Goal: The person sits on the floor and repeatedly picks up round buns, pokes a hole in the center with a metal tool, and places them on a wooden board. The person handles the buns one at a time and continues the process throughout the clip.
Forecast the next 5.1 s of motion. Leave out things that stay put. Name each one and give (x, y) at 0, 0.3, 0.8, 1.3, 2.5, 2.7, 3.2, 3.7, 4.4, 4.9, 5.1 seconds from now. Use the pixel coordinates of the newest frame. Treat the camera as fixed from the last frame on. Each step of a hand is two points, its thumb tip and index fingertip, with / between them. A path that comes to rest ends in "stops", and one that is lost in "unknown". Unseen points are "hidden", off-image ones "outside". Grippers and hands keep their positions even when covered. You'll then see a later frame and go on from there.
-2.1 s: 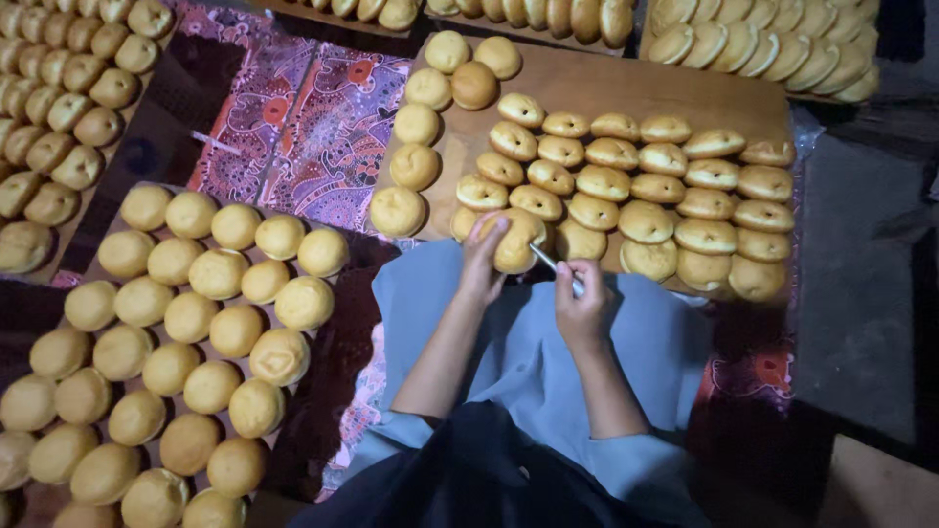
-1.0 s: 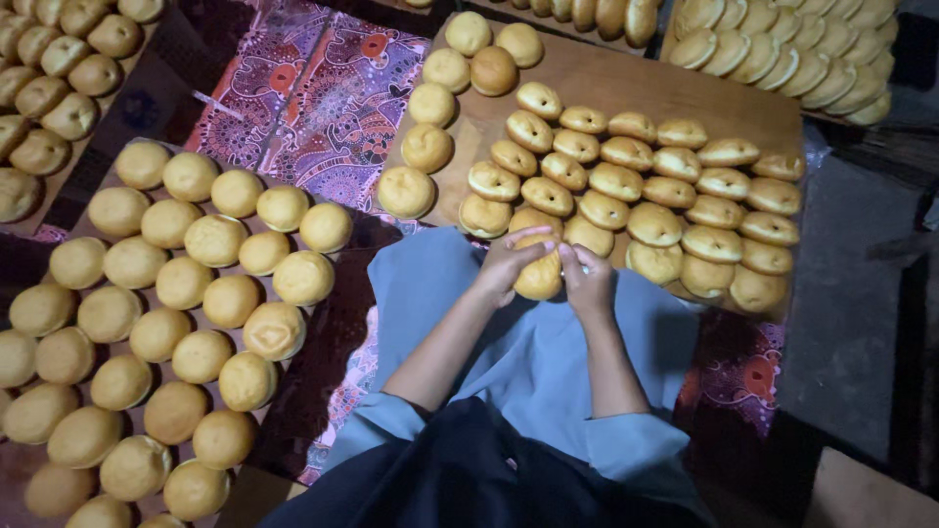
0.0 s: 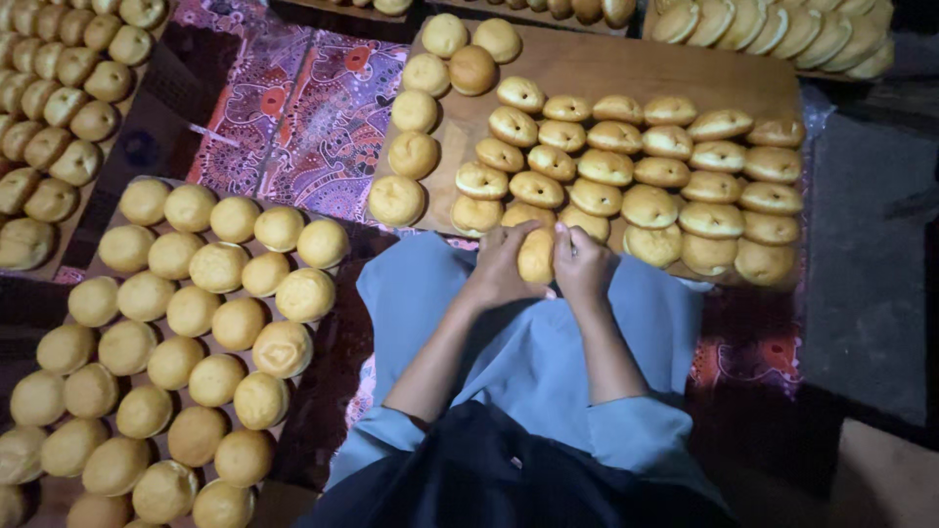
thin metal tool: (569, 246) (605, 250) (553, 257) (561, 250) (643, 295) (658, 303) (575, 281) (601, 278) hidden hidden hidden
round golden bun: (538, 255) (523, 245) (488, 214) (476, 197) (347, 161) (355, 168) (358, 176) (366, 176) (419, 170) (503, 177) (501, 182)
left hand: (544, 295)/(530, 225) (519, 272)/(530, 218) (494, 238)/(493, 191) (467, 225)/(466, 172) (372, 168)/(330, 156) (371, 173)/(337, 163) (370, 186)/(330, 170) (381, 183)/(343, 172) (427, 189)/(398, 153) (493, 187)/(502, 158) (487, 190)/(500, 163)
right hand: (560, 226)/(566, 247) (626, 231)/(619, 249) (563, 251)/(565, 265) (570, 244)/(568, 252) (746, 307)/(738, 298) (669, 274)/(655, 281) (584, 250)/(570, 257) (619, 248)/(616, 249) (672, 279)/(670, 265) (647, 358)/(639, 357) (649, 381)/(651, 375)

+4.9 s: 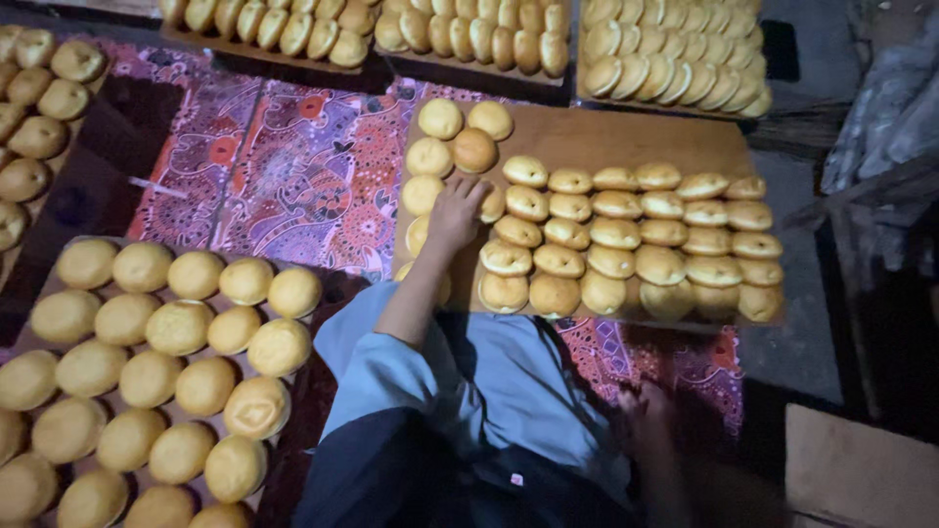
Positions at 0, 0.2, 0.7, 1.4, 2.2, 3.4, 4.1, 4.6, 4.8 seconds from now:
thin metal tool: hidden hidden (650, 363) (577, 293) (553, 337) (547, 340) (547, 309) (541, 235) (597, 223)
round darker brown bun: (472, 150) (472, 150) (472, 150) (498, 210) (488, 350) (506, 348) (513, 327) (507, 219) (489, 166)
left hand: (480, 215)/(488, 187) (473, 218)/(485, 191) (487, 135)/(469, 125) (460, 217)/(464, 204) (484, 323)/(485, 284) (513, 313)/(515, 306) (512, 294)/(517, 287) (516, 257)/(515, 202) (483, 196)/(501, 153)
right hand: (639, 372)/(631, 371) (643, 395)/(644, 388) (658, 356)/(655, 357) (568, 296)/(566, 284) (562, 342)/(564, 335) (533, 319)/(536, 329) (524, 298)/(530, 314) (552, 220)/(551, 225) (622, 208)/(613, 215)

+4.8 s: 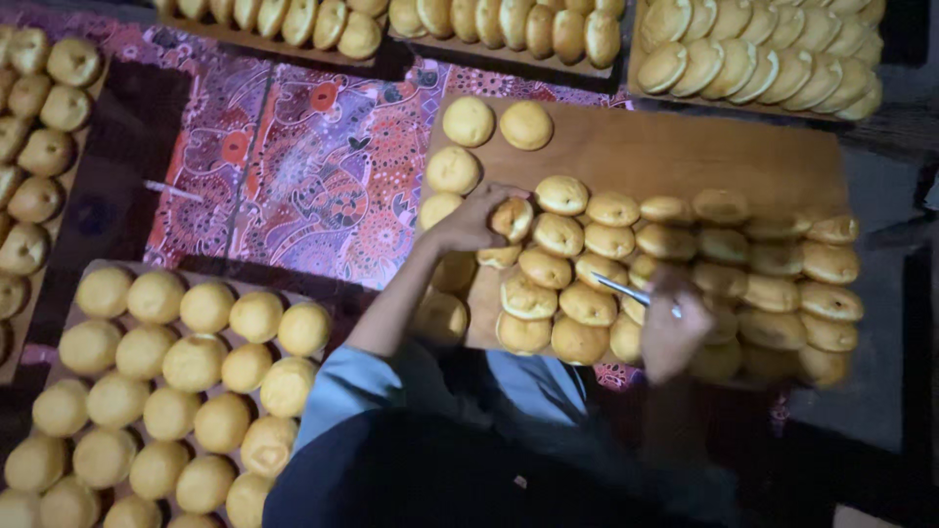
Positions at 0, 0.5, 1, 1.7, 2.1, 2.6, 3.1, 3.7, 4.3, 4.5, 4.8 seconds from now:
thin metal tool: (634, 293) (667, 348) (633, 345) (617, 408) (608, 439) (585, 486) (574, 480) (571, 440) (597, 321) (664, 325) (624, 381)
round golden bun: (525, 125) (525, 125) (557, 134) (518, 340) (519, 413) (532, 447) (530, 472) (525, 442) (541, 286) (533, 196) (531, 177)
left hand: (504, 246)/(525, 198) (512, 132)/(503, 115) (548, 148)/(540, 124) (498, 329)/(506, 307) (515, 424)/(509, 368) (537, 439)/(536, 408) (526, 439)/(538, 422) (520, 414)/(524, 400) (537, 319)/(548, 249) (534, 224)/(539, 170) (524, 182)/(540, 165)
right hand: (664, 280)/(652, 284) (691, 336)/(682, 344) (655, 331)/(645, 344) (646, 388)/(629, 399) (617, 443)/(616, 437) (594, 475)/(600, 482) (557, 464)/(563, 468) (547, 420)/(550, 427) (615, 305)/(613, 298) (687, 313)/(676, 318) (647, 361)/(637, 377)

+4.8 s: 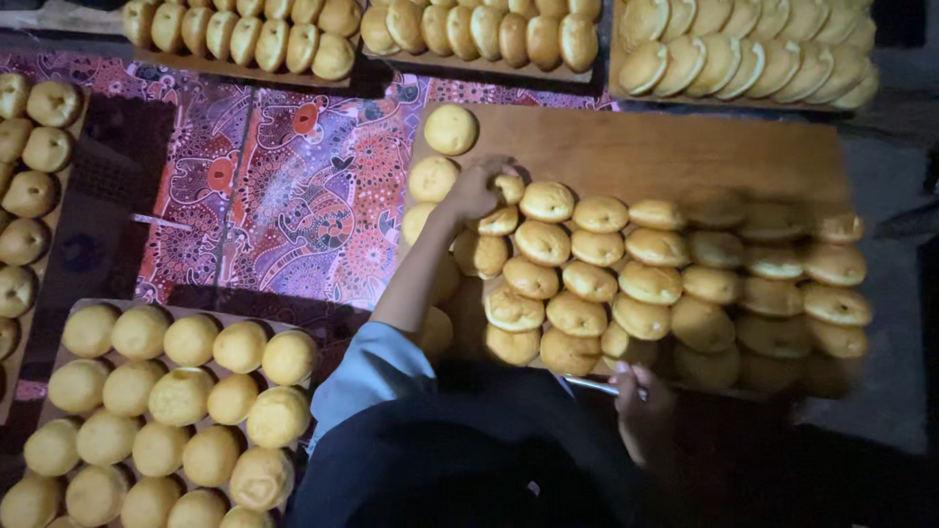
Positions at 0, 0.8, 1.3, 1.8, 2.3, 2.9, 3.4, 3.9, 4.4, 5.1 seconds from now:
thin metal tool: (603, 387) (531, 432) (488, 468) (478, 463) (487, 418) (497, 409) (505, 397) (517, 395) (498, 516) (478, 481)
round golden bun: (503, 186) (474, 184) stops
round golden bun: (433, 331) (426, 313) (413, 426) (433, 463) (442, 438) (433, 426) (457, 427) (473, 412) (417, 470) (425, 493)
left hand: (497, 192)/(512, 174) (431, 309)/(392, 303) (381, 418)/(386, 392) (433, 444)/(415, 398) (433, 407)/(430, 377) (429, 400)/(427, 374) (450, 392)/(449, 366) (455, 378)/(458, 358) (388, 419)/(421, 390) (424, 410)/(447, 384)
right hand: (625, 367)/(616, 382) (543, 404)/(541, 420) (497, 471)/(497, 463) (459, 451)/(471, 451) (484, 405)/(487, 403) (502, 390)/(505, 400) (488, 378)/(491, 387) (494, 382)/(502, 387) (504, 520)/(510, 516) (445, 500)/(443, 495)

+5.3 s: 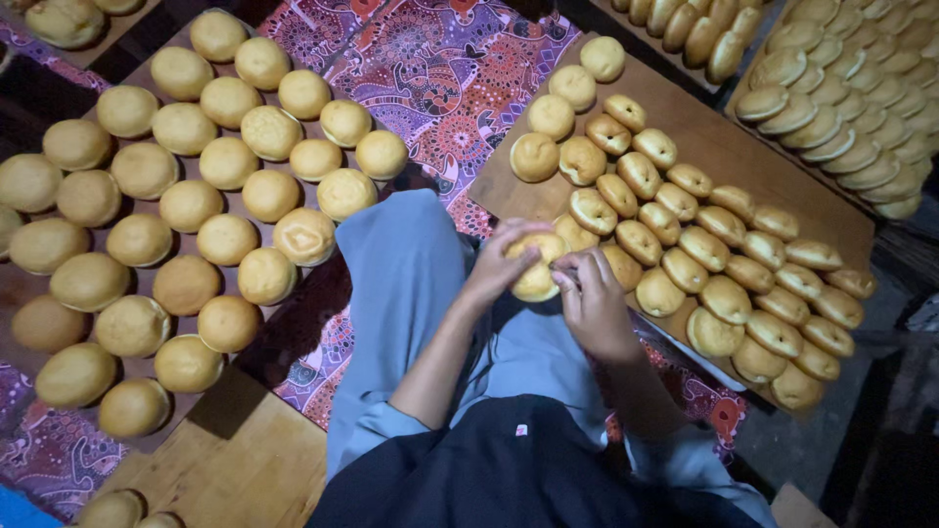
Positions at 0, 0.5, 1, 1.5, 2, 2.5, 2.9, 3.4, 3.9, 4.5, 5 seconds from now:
thin metal tool: (569, 280) (735, 297) (717, 332) (688, 324) (614, 294) (575, 269) (553, 276) (551, 265) (557, 267) (578, 252) (666, 278)
round golden bun: (536, 267) (553, 235) (524, 204) (513, 205) stops
round golden bun: (534, 157) (534, 157) (534, 157) (541, 160) (554, 142) (516, 240) (521, 254) (523, 264) (523, 271) (545, 251) (529, 172)
left hand: (550, 254)/(548, 218) (535, 265)/(568, 212) (518, 239)/(529, 183) (542, 175)/(517, 141) (553, 161)/(543, 112) (499, 216)/(513, 204) (531, 241)/(537, 222) (537, 238)/(541, 232) (533, 243)/(533, 237) (547, 285)/(545, 223) (520, 177)/(544, 153)
right hand: (557, 272)/(565, 263) (760, 302)/(759, 315) (736, 331)/(736, 334) (705, 321)/(708, 326) (624, 297)/(621, 296) (584, 277)/(585, 271) (565, 269)/(569, 275) (543, 247)/(548, 258) (545, 246)/(545, 260) (572, 235)/(569, 237) (697, 278)/(689, 278)

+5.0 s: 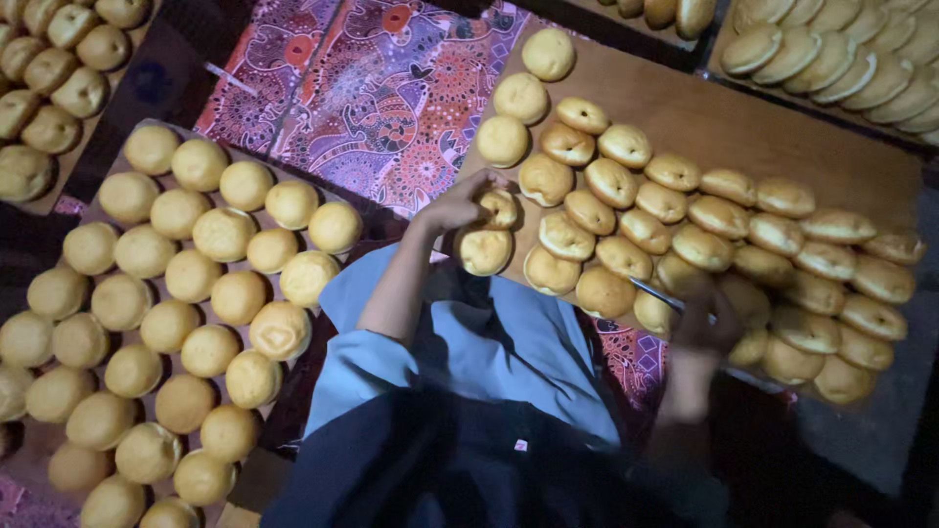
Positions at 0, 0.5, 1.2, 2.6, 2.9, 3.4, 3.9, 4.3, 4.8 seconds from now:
thin metal tool: (665, 298) (680, 317) (621, 310) (556, 326) (550, 316) (560, 308) (591, 291) (636, 274) (649, 316)
round golden bun: (502, 141) (502, 141) (509, 135) (519, 295) (512, 319) (524, 310) (557, 293) (492, 168) (498, 178)
left hand: (487, 216)/(507, 184) (490, 211)/(497, 178) (507, 151)/(489, 120) (521, 284)/(513, 265) (518, 292)/(526, 280) (521, 283)/(531, 279) (566, 337)/(557, 266) (495, 182)/(504, 145) (507, 103)/(490, 89)
right hand: (699, 294)/(691, 293) (710, 308)/(694, 320) (642, 304)/(632, 311) (553, 304)/(556, 314) (533, 303)/(529, 310) (539, 289)/(543, 304) (579, 268)/(579, 279) (672, 263)/(668, 257) (670, 300)/(670, 309)

